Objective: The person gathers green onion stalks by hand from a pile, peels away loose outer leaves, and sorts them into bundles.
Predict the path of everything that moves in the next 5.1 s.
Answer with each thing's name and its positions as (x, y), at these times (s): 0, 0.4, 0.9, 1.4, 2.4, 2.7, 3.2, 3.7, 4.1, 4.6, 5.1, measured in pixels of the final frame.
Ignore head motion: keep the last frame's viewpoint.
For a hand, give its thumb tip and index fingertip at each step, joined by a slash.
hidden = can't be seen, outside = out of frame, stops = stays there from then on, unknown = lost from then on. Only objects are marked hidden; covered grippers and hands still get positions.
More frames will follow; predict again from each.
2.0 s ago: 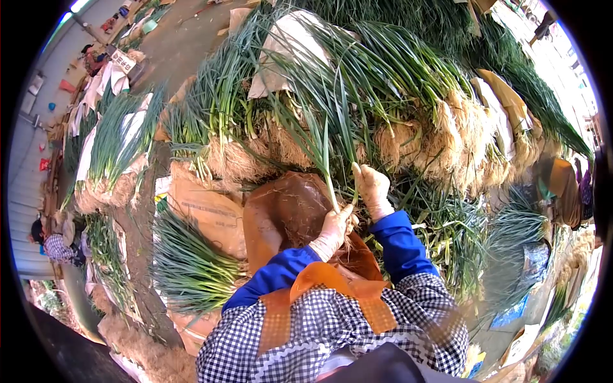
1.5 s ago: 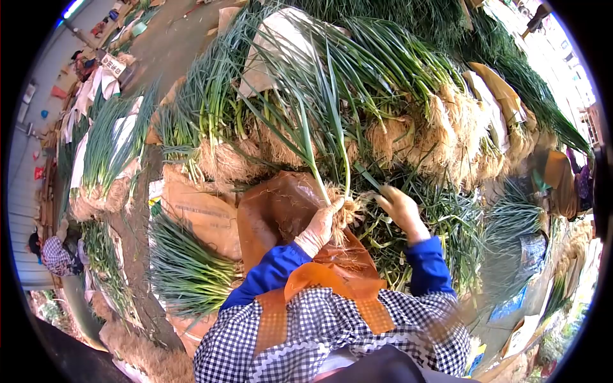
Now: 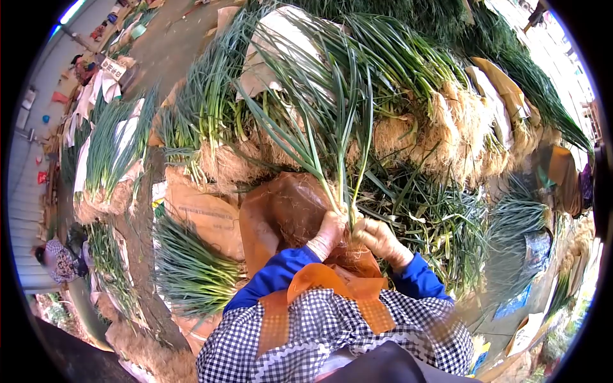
bunch of green onions: (337, 158) (331, 158) (329, 160) (335, 154) (318, 151) (270, 143) (316, 170) (316, 168) (312, 166) (315, 172) (316, 172)
single green onion stalk: hidden hidden hidden hidden (361, 100) (348, 93) (352, 150) (346, 153) (347, 158) (340, 151) (339, 155)
left hand: (352, 212)/(353, 207) (348, 207)/(354, 208) (346, 203)/(349, 200) (343, 203)/(351, 197) (323, 209)/(327, 204) (296, 183)/(299, 181) (350, 213)/(343, 210) (352, 212)/(344, 210) (345, 206)/(339, 204) (347, 210)/(350, 207) (339, 205)/(342, 201)
right hand: (360, 233)/(358, 232) (385, 200)/(379, 198) (377, 211)/(378, 218) (354, 231)/(354, 227) (386, 157)/(391, 156) (378, 125)/(384, 123) (352, 204)/(363, 210) (351, 178)/(362, 177) (406, 239)/(417, 236) (340, 165)/(339, 170) (377, 194)/(379, 184)

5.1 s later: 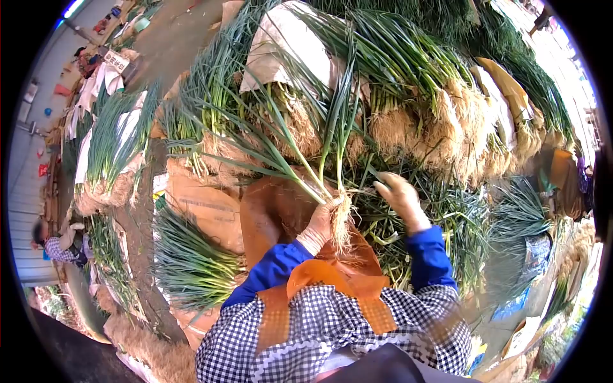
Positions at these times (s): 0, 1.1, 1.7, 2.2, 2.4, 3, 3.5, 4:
bunch of green onions: (318, 165) (319, 151) (328, 158) (346, 157) (349, 154) (348, 159) (345, 156) (342, 155)
small clump of green onions: hidden (389, 114) (382, 130) (383, 136) (386, 134) (384, 138) (378, 135) (376, 133)
left hand: (340, 199)/(343, 195) (351, 193)/(354, 188) (358, 203)/(359, 196) (361, 202)/(361, 196) (360, 205)/(362, 195) (361, 203)/(365, 194) (355, 193)/(356, 186) (356, 201)/(356, 189)
right hand: (379, 189)/(381, 179) (374, 187)/(375, 186) (364, 188)/(374, 196) (403, 182)/(408, 187) (397, 155)/(382, 154) (389, 177)/(379, 178) (356, 204)/(351, 203) (374, 162)/(368, 158)

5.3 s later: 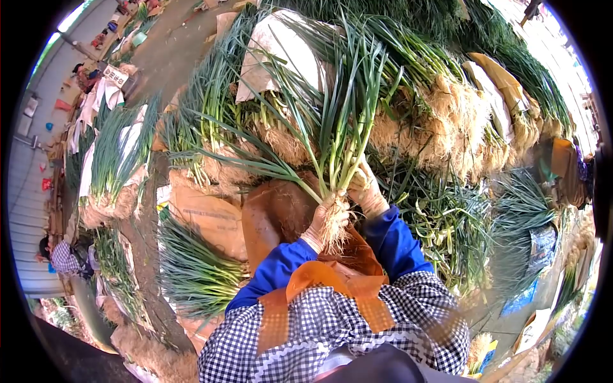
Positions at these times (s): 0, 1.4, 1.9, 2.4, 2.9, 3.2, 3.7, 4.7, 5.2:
bunch of green onions: (335, 153) (329, 148) (322, 151) (317, 152) (328, 153) (330, 155) (338, 150) (343, 142) (344, 134)
small clump of green onions: hidden hidden hidden hidden hidden hidden (367, 131) (438, 133) hidden
left hand: (335, 194)/(344, 193) (331, 193)/(343, 194) (324, 189)/(329, 191) (318, 187)/(325, 187) (332, 190)/(334, 187) (333, 190)/(335, 188) (347, 201)/(352, 191) (364, 184)/(364, 186) (347, 188)/(367, 167)
right hand: (361, 154)/(351, 158) (358, 145)/(340, 144) (375, 217)/(379, 211) (338, 207)/(346, 208) (342, 189)/(355, 173) (337, 217)/(341, 213) (355, 183)/(356, 179) (404, 191)/(403, 197) (426, 111)/(439, 107)

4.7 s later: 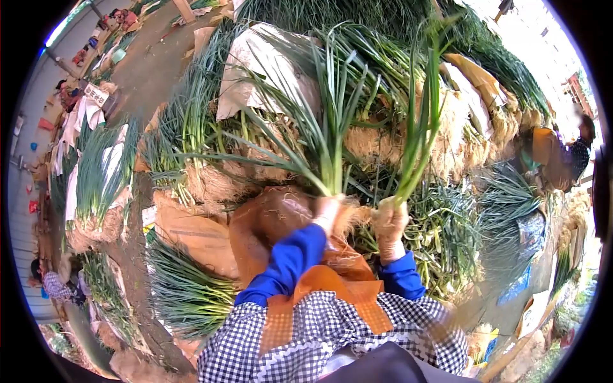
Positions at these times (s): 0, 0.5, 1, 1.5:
bunch of green onions: (326, 153) (329, 147) (303, 170) (319, 174)
green onion stalk with roots: hidden (405, 87) (364, 138) (354, 160)
left hand: (349, 193)/(349, 196) (334, 200)/(353, 178) (323, 214)/(331, 206) (343, 222)/(349, 218)
right hand: (390, 198)/(389, 203) (406, 117)/(418, 112) (382, 189)/(375, 187) (338, 191)/(351, 176)

